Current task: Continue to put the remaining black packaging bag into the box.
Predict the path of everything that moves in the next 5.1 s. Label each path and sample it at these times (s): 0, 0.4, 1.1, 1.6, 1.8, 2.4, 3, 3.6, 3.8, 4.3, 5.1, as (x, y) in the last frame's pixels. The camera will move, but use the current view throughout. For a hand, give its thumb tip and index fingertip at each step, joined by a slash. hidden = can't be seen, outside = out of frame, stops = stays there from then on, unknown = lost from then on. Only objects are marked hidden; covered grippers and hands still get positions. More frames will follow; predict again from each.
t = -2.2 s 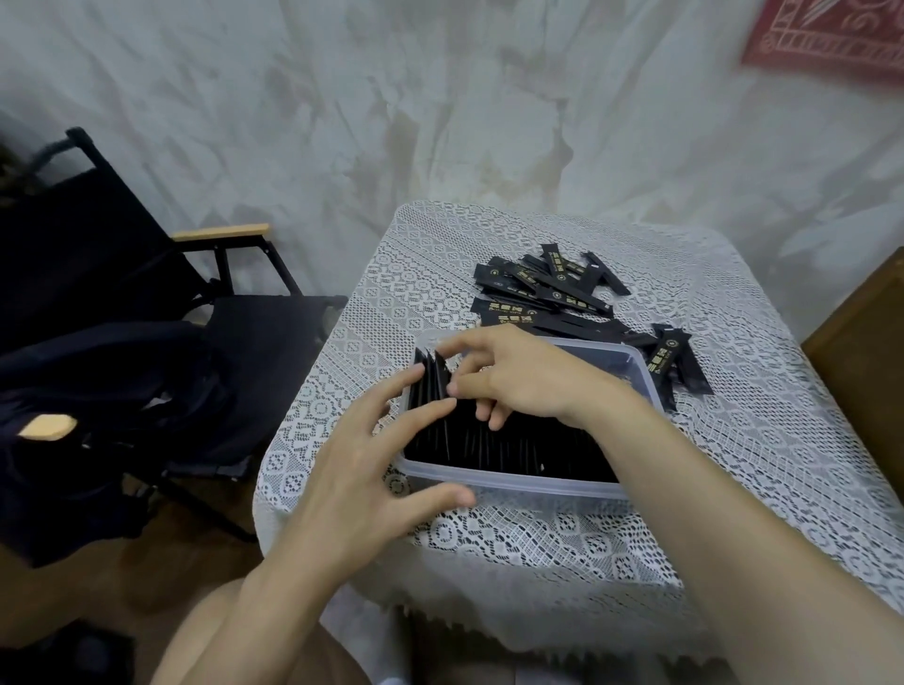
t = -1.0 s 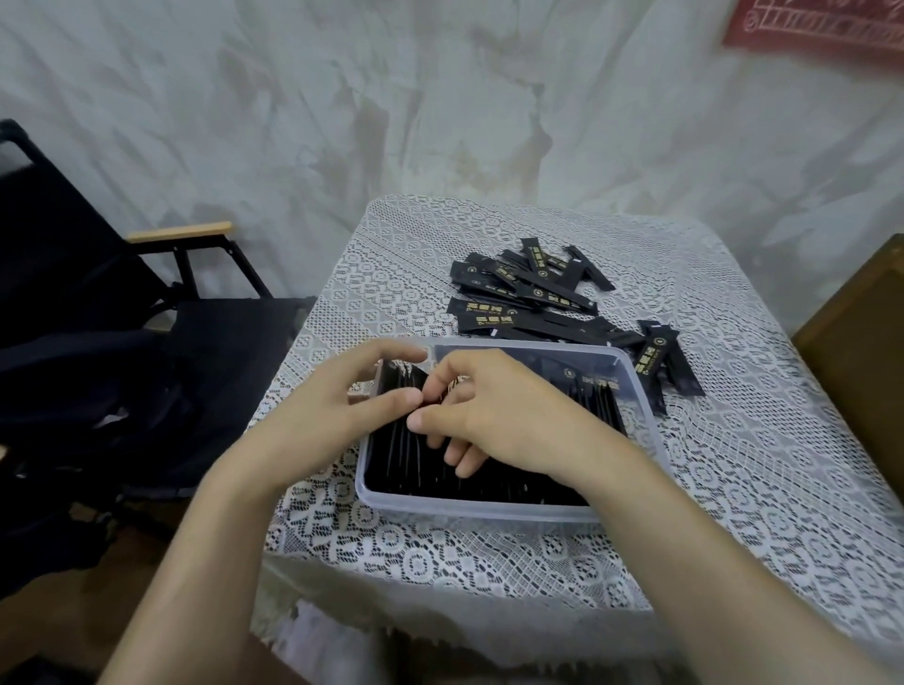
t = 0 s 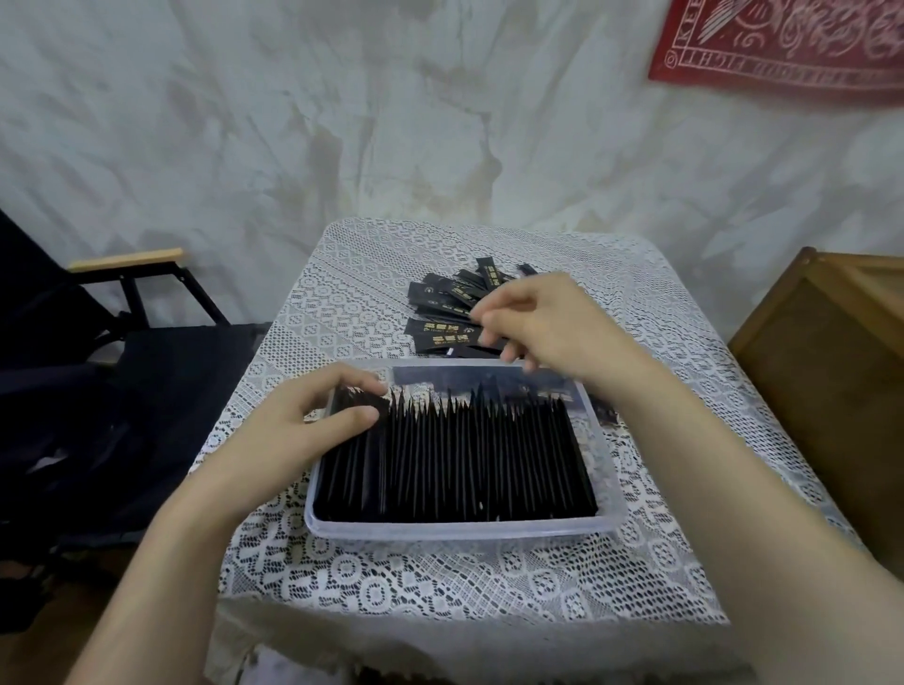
bunch of black sachets: (514, 347) (515, 348) (604, 348) (597, 370) (591, 369) (595, 379) (597, 378) (458, 419) (430, 440) (429, 444) (428, 450)
right hand: (493, 322)/(476, 323) (498, 374)/(500, 347) (588, 343)/(599, 343) (567, 358)/(603, 391) (553, 368)/(611, 379) (560, 359)/(592, 377) (562, 366)/(578, 371) (424, 390)/(450, 408) (397, 411)/(408, 430) (414, 415)/(431, 444) (398, 429)/(424, 445)

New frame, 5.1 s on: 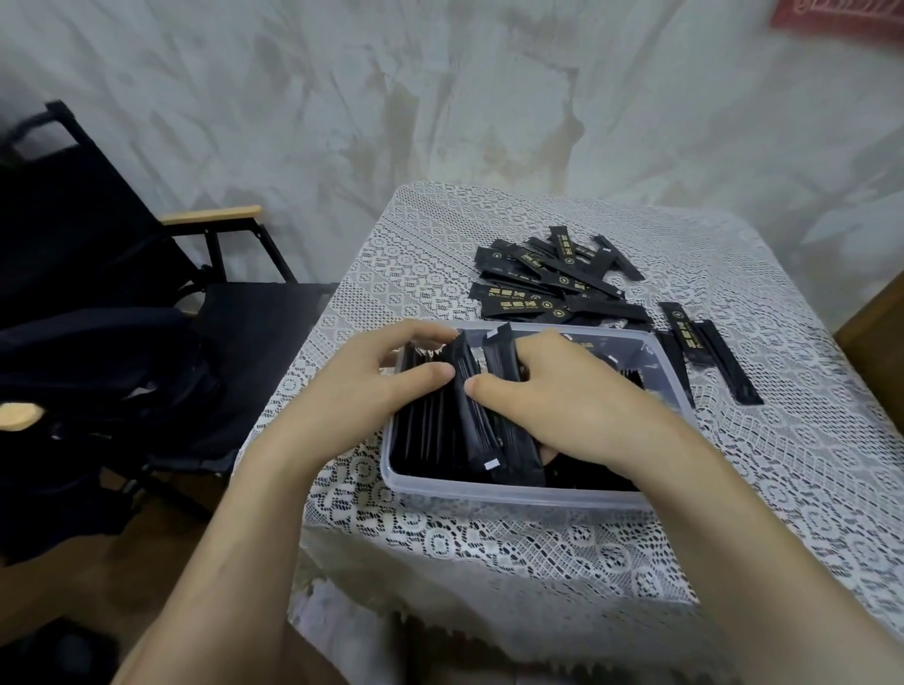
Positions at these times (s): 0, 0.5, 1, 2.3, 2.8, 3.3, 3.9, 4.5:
bunch of black sachets: (499, 405) (494, 405) (517, 404) (482, 402) (471, 406) (470, 416) stops
bunch of black sachets: (709, 356) (709, 356) (709, 356) (709, 356) (709, 356) (709, 356) (706, 344) (694, 337)
left hand: (452, 366)/(463, 336) (452, 362)/(464, 338) (457, 365)/(461, 350) (463, 376)/(472, 354) (468, 376)/(472, 342) (477, 376)/(482, 349) (490, 384)/(480, 352) (488, 384)/(480, 344)
right hand: (471, 380)/(495, 400) (464, 368)/(492, 391) (470, 370)/(484, 391) (465, 382)/(501, 415) (453, 410)/(484, 416) (453, 421)/(486, 424) (707, 334)/(712, 340) (667, 324)/(700, 338)

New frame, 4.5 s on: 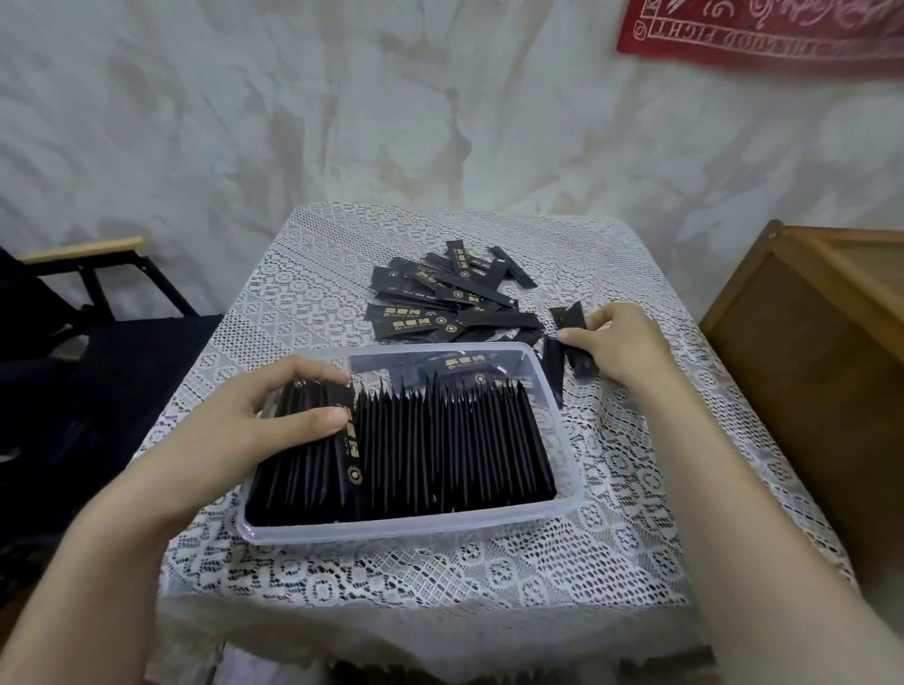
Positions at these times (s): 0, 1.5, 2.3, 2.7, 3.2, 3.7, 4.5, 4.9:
bunch of black sachets: (575, 340) (559, 349) (538, 345) (540, 344) (556, 348) (405, 404) (361, 443) (370, 443)
left hand: (344, 419)/(352, 374) (341, 424)/(349, 378) (339, 424)/(350, 378) (341, 423)/(351, 378) (339, 423)/(350, 378) (346, 416)/(348, 385) (349, 402)/(361, 378) (353, 397)/(363, 384)
right hand: (553, 330)/(583, 340) (535, 346)/(540, 351) (502, 350)/(536, 359) (496, 347)/(548, 358) (528, 342)/(541, 355) (371, 404)/(401, 428) (341, 431)/(385, 428) (359, 446)/(394, 446)

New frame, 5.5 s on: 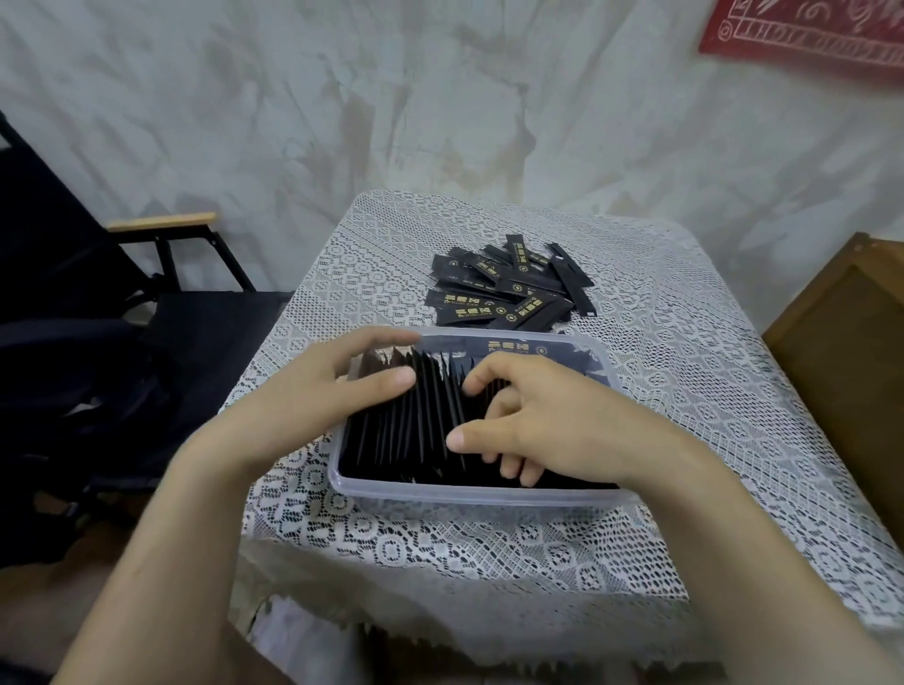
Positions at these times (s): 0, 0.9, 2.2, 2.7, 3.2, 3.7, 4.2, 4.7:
clear plastic box: (483, 415) (483, 415) (480, 408) (438, 394) (438, 392) (446, 399) stops
bunch of black sachets: hidden hidden (557, 332) (557, 332) (568, 307) (577, 308) (586, 336) (607, 330)
left hand: (417, 373)/(429, 337) (433, 378)/(434, 337) (447, 369)/(441, 346) (411, 362)/(404, 342) (403, 359)/(402, 338) (420, 366)/(408, 343) stops
right hand: (443, 437)/(458, 395) (433, 438)/(446, 375) (578, 348)/(586, 376) (558, 332)/(556, 307) (522, 336)/(524, 315) (546, 315)/(586, 322) (543, 347)/(549, 345) (577, 342)/(586, 352)

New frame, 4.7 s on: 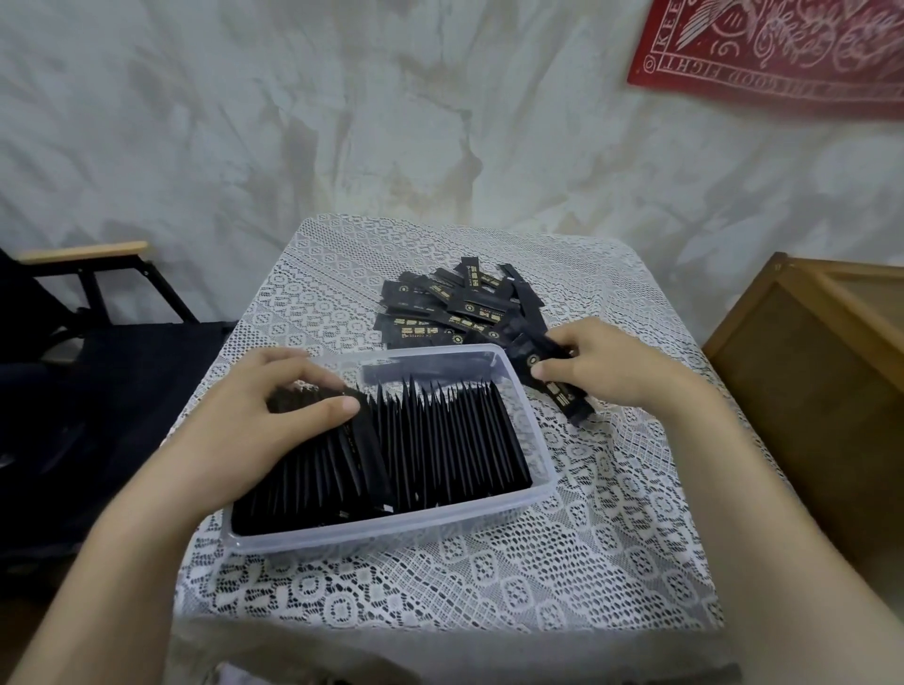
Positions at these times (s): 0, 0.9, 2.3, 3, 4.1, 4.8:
bunch of black sachets: (548, 373) (410, 438) (388, 448) (399, 444) (417, 442) (417, 442)
bunch of black sachets: hidden (531, 384) (531, 384) hidden (521, 354) (494, 346)
left hand: (359, 409)/(351, 385) (365, 401)/(355, 379) (359, 390)/(361, 378) (386, 404)/(367, 387) (353, 382)/(360, 373) (348, 380)/(356, 378)
right hand: (529, 368)/(539, 377) (402, 401)/(443, 435) (370, 435)/(390, 439) (418, 390)/(411, 404) (500, 347)/(506, 347) (475, 357)/(477, 339)

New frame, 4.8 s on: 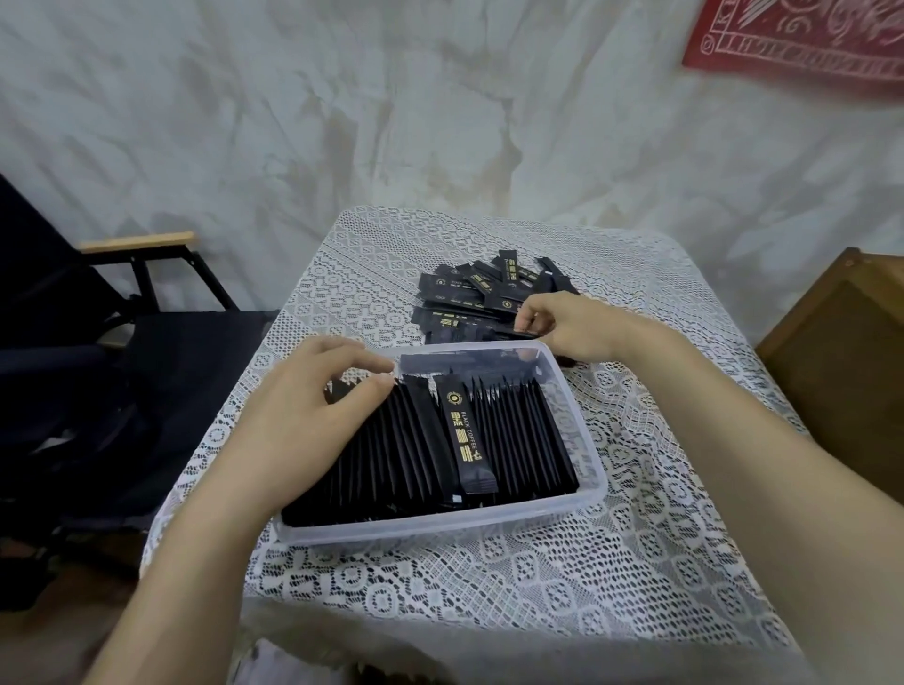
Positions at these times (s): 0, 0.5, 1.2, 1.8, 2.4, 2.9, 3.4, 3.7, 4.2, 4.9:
bunch of black sachets: (534, 342) (549, 358) (550, 362) (531, 353) (452, 416) (452, 434) (447, 433) (439, 433) stops
left hand: (390, 372)/(397, 370) (385, 371)/(396, 371) (387, 372)/(398, 373) (389, 374)/(397, 374) (401, 374)/(400, 370) (412, 383)/(403, 378) (413, 385)/(401, 383) (410, 385)/(396, 380) (408, 385)/(400, 380) (433, 403)/(416, 361)
right hand: (513, 353)/(516, 334) (518, 359)/(521, 354) (529, 378)/(529, 365) (503, 362)/(503, 344) (441, 382)/(468, 418) (442, 419)/(460, 404) (439, 415)/(450, 422) (418, 428)/(466, 456) (409, 427)/(437, 437) (423, 441)/(425, 424)

